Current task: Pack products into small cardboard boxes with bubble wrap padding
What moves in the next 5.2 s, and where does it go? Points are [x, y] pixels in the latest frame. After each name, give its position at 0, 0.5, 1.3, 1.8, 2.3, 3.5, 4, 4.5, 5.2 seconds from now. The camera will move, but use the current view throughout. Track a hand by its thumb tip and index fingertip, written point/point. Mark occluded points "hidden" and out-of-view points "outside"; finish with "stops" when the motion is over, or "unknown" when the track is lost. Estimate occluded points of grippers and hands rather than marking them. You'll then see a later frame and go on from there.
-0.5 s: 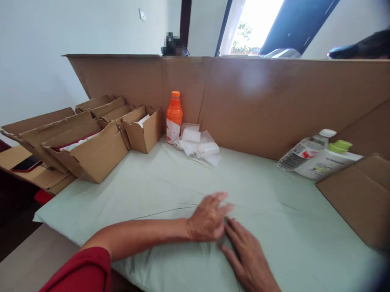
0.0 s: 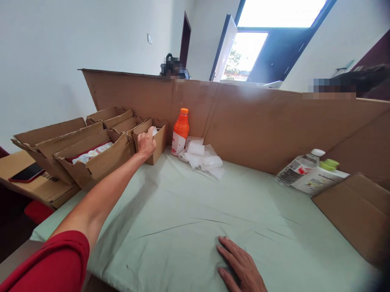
cardboard box with white product carton: [152, 140] [149, 188] [201, 194] [203, 184] [207, 185] [202, 172] [199, 165] stops
bubble wrap sheet: hidden hidden hidden hidden hidden [254, 214] [254, 214] [251, 230] [216, 232]
left hand: [153, 139]/[153, 127] [114, 212]/[116, 198] [171, 205]/[166, 184] [180, 196]/[173, 182] [178, 197]/[172, 180] [175, 190]/[169, 172] [172, 187]/[166, 173] [172, 189]/[167, 174] [184, 228]/[193, 214]
right hand: [222, 269]/[215, 245] [222, 249]/[216, 233] [216, 223]/[217, 211] [230, 186]/[229, 185] [224, 164]/[220, 161] [219, 188]/[219, 186] [243, 215]/[240, 200] [272, 237]/[262, 234] [235, 247]/[232, 238]

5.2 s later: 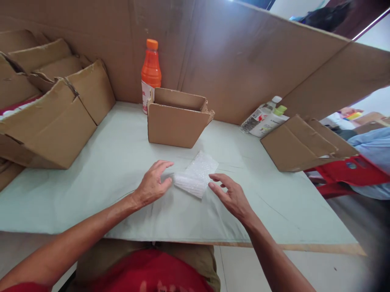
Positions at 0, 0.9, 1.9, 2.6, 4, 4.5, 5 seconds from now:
bubble wrap sheet: [196, 175] [192, 188] [181, 196] [181, 186] stops
left hand: [168, 178]/[175, 165] [165, 216]/[181, 202] [170, 236]/[182, 241] [173, 208]/[180, 199] [171, 205]/[178, 192] [175, 207]/[180, 192] [175, 198]/[177, 183]
right hand: [211, 182]/[208, 176] [213, 194]/[208, 187] [191, 184]/[187, 174] [189, 227]/[181, 221] [194, 208]/[188, 201] [192, 209]/[187, 202] [192, 207]/[187, 198]

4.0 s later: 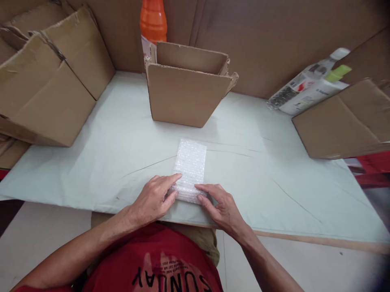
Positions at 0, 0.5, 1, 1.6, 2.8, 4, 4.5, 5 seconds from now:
cardboard box with white product carton: [186, 85] [186, 85] [186, 85] [186, 85] [186, 85] [182, 146] [176, 151] [179, 148]
bubble wrap sheet: [190, 171] [189, 169] [189, 170] [181, 180] [186, 173] hidden [125, 124] [130, 145]
left hand: [175, 190]/[183, 176] [178, 192]/[185, 177] [179, 182]/[182, 167] [170, 179]/[170, 165] [178, 171]/[169, 155] [122, 165]/[113, 140] [136, 164]/[105, 137] [139, 167]/[119, 144]
right hand: [200, 194]/[193, 187] [198, 195]/[192, 188] [198, 193]/[193, 183] [191, 195]/[187, 184] [197, 182]/[193, 170] unknown

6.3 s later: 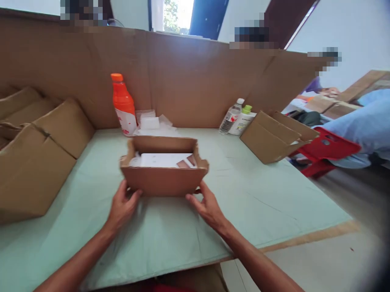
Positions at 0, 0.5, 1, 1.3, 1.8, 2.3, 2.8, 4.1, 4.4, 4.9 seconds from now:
cardboard box with white product carton: [165, 169] [218, 191] [271, 194] [355, 199] [303, 170] stops
bubble wrap sheet: [135, 161] [181, 178] [230, 165] hidden hidden hidden hidden hidden hidden hidden
cardboard box with snack packets: [30, 174] [30, 174] [30, 174] [30, 174] [30, 174] [30, 174] [6, 177] [146, 190] [155, 178] [165, 164]
left hand: [143, 193]/[138, 183] [178, 202]/[176, 191] [223, 191]/[219, 177] [238, 211]/[244, 194] [208, 220]/[218, 212] [155, 217]/[167, 204] outside [121, 214]/[119, 198] [131, 201]/[123, 190] [141, 188]/[125, 173]

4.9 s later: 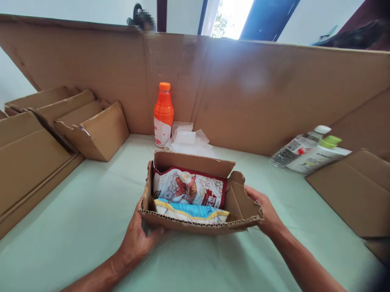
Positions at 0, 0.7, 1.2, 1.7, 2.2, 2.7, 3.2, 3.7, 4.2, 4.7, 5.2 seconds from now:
cardboard box with snack packets: [196, 195] [200, 198] [200, 197] [189, 197] [191, 198] [183, 174] [183, 178] stops
bubble wrap sheet: [199, 149] [199, 149] [190, 146] [248, 228] [241, 233] [241, 233] [236, 214] [230, 289] [231, 287] outside outside
left hand: [163, 223]/[148, 194] [161, 225]/[148, 196] [160, 223]/[148, 196] [158, 222]/[151, 203] [154, 220]/[146, 209] [150, 211]/[142, 181] [146, 206]/[137, 182] outside outside/[213, 256] outside/[211, 291] outside/[186, 258]
right hand: [233, 194]/[226, 188] [199, 146]/[200, 143] [192, 140]/[192, 138] [256, 228]/[249, 218] [223, 228]/[225, 217] [209, 194]/[210, 186] [257, 262]/[238, 228] outside outside outside outside

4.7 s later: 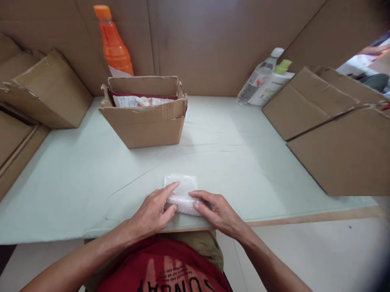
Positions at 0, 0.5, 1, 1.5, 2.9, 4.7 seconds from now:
cardboard box with snack packets: [145, 112] [145, 112] [145, 112] [145, 112] [145, 112] [297, 112]
bubble wrap sheet: [182, 195] [175, 184] [170, 200] [179, 192] hidden hidden
left hand: [173, 203]/[180, 183] [168, 193]/[163, 173] [168, 204]/[160, 175] [156, 179]/[148, 148] [122, 135]/[109, 120] [255, 142]/[257, 121]
right hand: [195, 202]/[188, 195] [189, 196]/[182, 188] [179, 210]/[175, 194] [179, 195]/[174, 186] [197, 122]/[200, 111] [279, 139]/[315, 130]

